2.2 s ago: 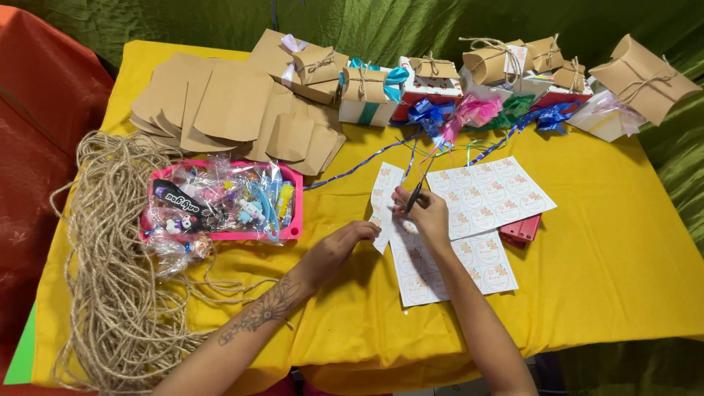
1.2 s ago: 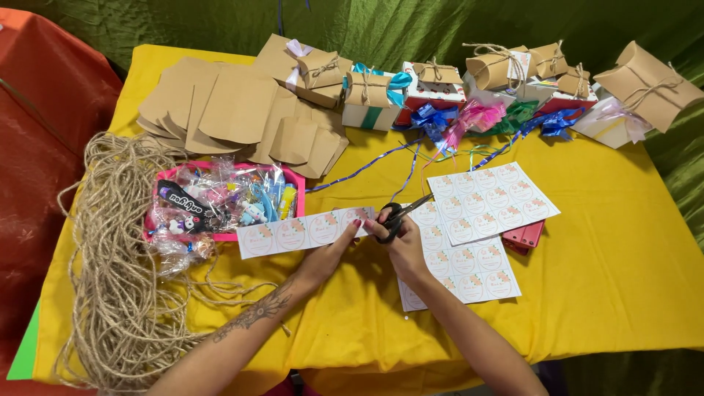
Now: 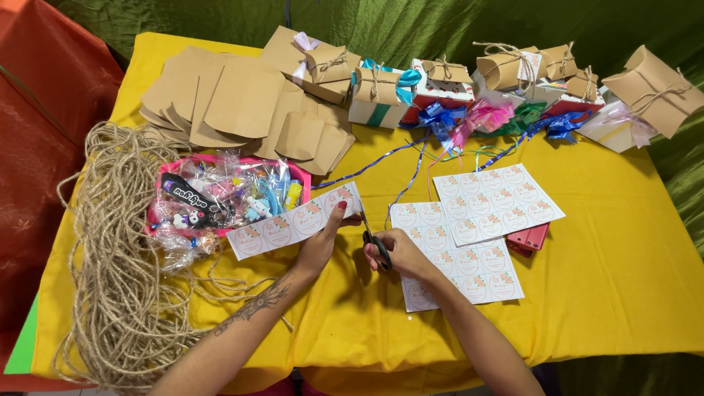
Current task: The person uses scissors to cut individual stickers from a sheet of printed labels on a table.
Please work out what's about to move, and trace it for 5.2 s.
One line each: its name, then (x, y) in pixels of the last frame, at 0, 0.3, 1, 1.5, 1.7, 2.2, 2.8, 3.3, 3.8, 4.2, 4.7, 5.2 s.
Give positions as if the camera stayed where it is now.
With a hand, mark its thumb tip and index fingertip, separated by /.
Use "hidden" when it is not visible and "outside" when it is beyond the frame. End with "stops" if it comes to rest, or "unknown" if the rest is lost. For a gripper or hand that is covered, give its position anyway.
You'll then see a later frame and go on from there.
black-handled scissors: (372, 239) (371, 239) (371, 236) (373, 235) (374, 235) (373, 234) (375, 234) (377, 234) (386, 221) (409, 210) (370, 241) (370, 240)
strip of printed floral labels: (295, 223) (294, 224) (293, 223) (295, 224) (296, 225) (297, 224) (300, 227) (301, 227) (303, 226) (322, 212) (303, 214) (318, 216)
left hand: (337, 203)/(359, 212) (337, 206)/(358, 215) (339, 207)/(354, 210) (343, 210)/(359, 214) (345, 212)/(361, 216) (345, 212)/(360, 215) (351, 216)/(358, 217) (357, 215)/(351, 199) (352, 216)/(361, 229) (343, 210)/(361, 232) (323, 204)/(350, 210) (354, 216)/(358, 211)
right hand: (357, 245)/(370, 263) (357, 245)/(369, 262) (356, 244)/(373, 262) (358, 243)/(375, 261) (358, 242)/(374, 261) (358, 238)/(376, 259) (360, 238)/(376, 259) (361, 236)/(375, 258) (368, 221)/(371, 244) (386, 210)/(387, 223) (354, 246)/(357, 263) (351, 248)/(364, 266)

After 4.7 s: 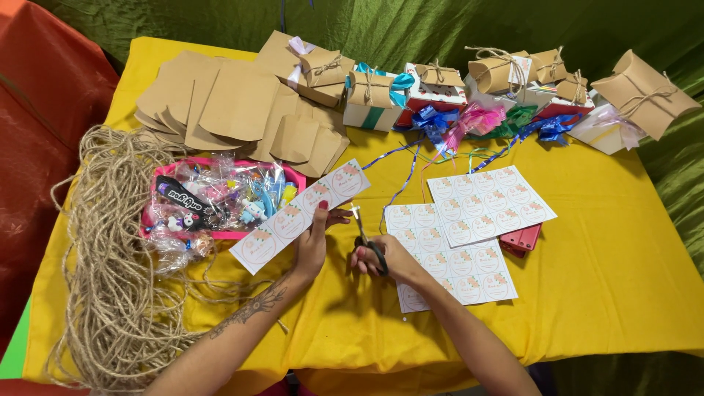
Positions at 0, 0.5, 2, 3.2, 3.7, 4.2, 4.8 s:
strip of printed floral labels: (300, 216) (315, 218) (311, 215) (306, 219) stops
left hand: (320, 206)/(347, 212) (351, 218)/(355, 213) (341, 214)/(356, 214) (336, 218)/(352, 213) (342, 222)/(351, 210) (341, 222)/(348, 208) (341, 229)/(351, 215)

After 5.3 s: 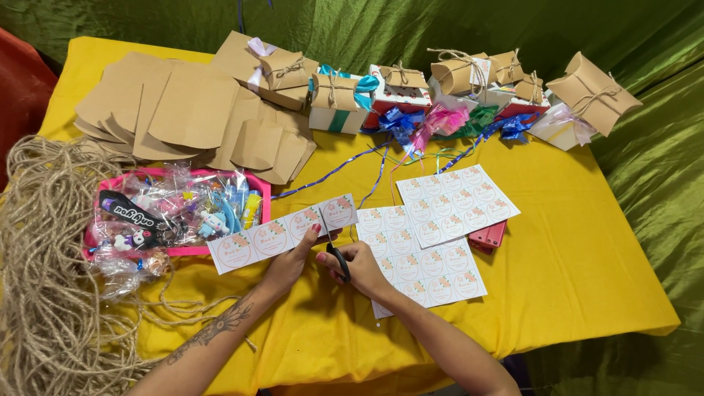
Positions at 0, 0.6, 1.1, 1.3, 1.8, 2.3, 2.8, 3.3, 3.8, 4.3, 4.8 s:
black-handled scissors: (332, 249) (334, 246) (336, 245) (336, 243) (358, 227) (376, 222) (329, 261) (333, 256) stops
strip of printed floral labels: (284, 233) (286, 235) (285, 235) (274, 238) (281, 236) (294, 221) (283, 219) (299, 224) stops
left hand: (315, 239)/(315, 219) (317, 237)/(312, 224) (322, 231)/(320, 229) (323, 229)/(322, 232) (329, 232)/(332, 242) (307, 224)/(316, 225) (296, 214)/(320, 209) (316, 219)/(340, 229) (309, 224)/(337, 230) (311, 223)/(337, 229) (315, 222)/(337, 227)
right hand: (314, 253)/(331, 277) (316, 249)/(334, 276) (317, 246)/(333, 274) (317, 242)/(333, 273) (333, 231)/(335, 237) (349, 219)/(349, 224) (308, 271)/(321, 289) (313, 265)/(328, 284) (316, 264)/(328, 283) (314, 265)/(327, 282) (315, 261)/(335, 285)

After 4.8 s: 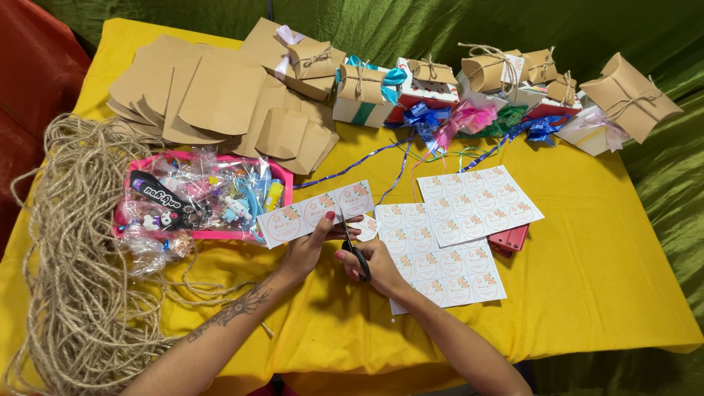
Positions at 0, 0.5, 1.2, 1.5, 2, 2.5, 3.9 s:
left hand: (335, 214)/(356, 219) (338, 212)/(355, 216) (331, 228)/(333, 219) (341, 231)/(342, 215) (332, 226)/(339, 217) (339, 227)/(337, 210) (342, 226)/(336, 213)

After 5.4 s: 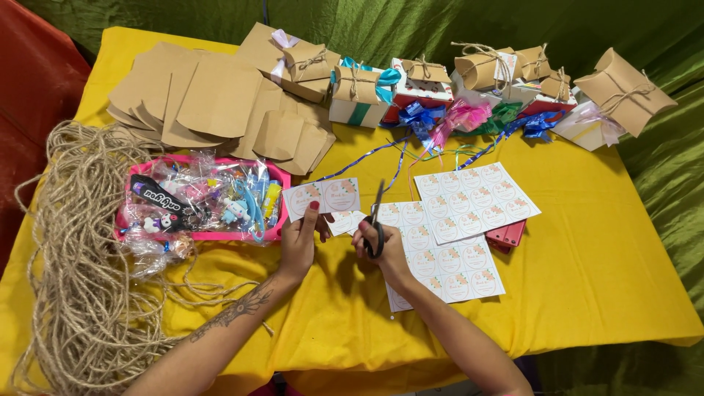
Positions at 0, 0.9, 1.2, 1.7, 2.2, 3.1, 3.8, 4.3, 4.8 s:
black-handled scissors: (374, 223) (344, 251) stops
strip of printed floral labels: (321, 199) (335, 206) stops
left hand: (310, 207)/(329, 222) (320, 210)/(331, 234) (324, 210)/(334, 237) (328, 210)/(337, 237) (327, 210)/(337, 236) (326, 210)/(336, 234) (326, 209)/(334, 235) (328, 208)/(335, 234) (329, 211)/(338, 230)
right hand: (360, 221)/(352, 238) (323, 255)/(338, 277) (324, 252)/(339, 275) (325, 251)/(338, 275) (327, 252)/(336, 275) (326, 251)/(338, 274) (326, 248)/(340, 277) stops

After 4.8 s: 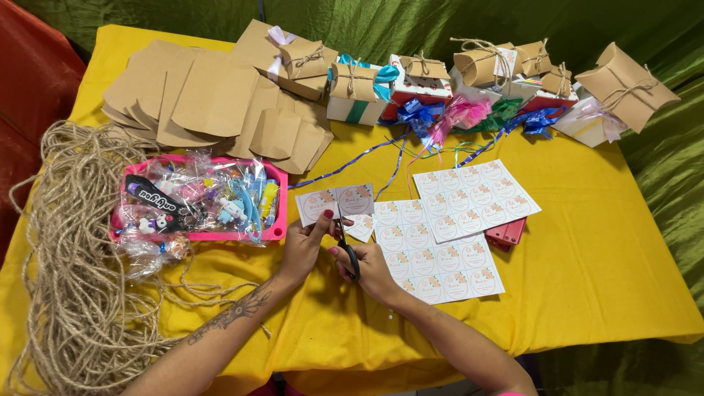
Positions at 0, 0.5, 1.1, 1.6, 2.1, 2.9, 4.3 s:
strip of printed floral labels: (334, 204) (325, 208) (330, 214) (329, 212) (330, 217) (322, 219) (321, 216)
left hand: (329, 210)/(338, 228) (322, 218)/(318, 203) (328, 219)/(328, 201) (325, 217)/(325, 202) (330, 220)/(333, 208) (334, 217)/(334, 211) (337, 209)/(338, 222)

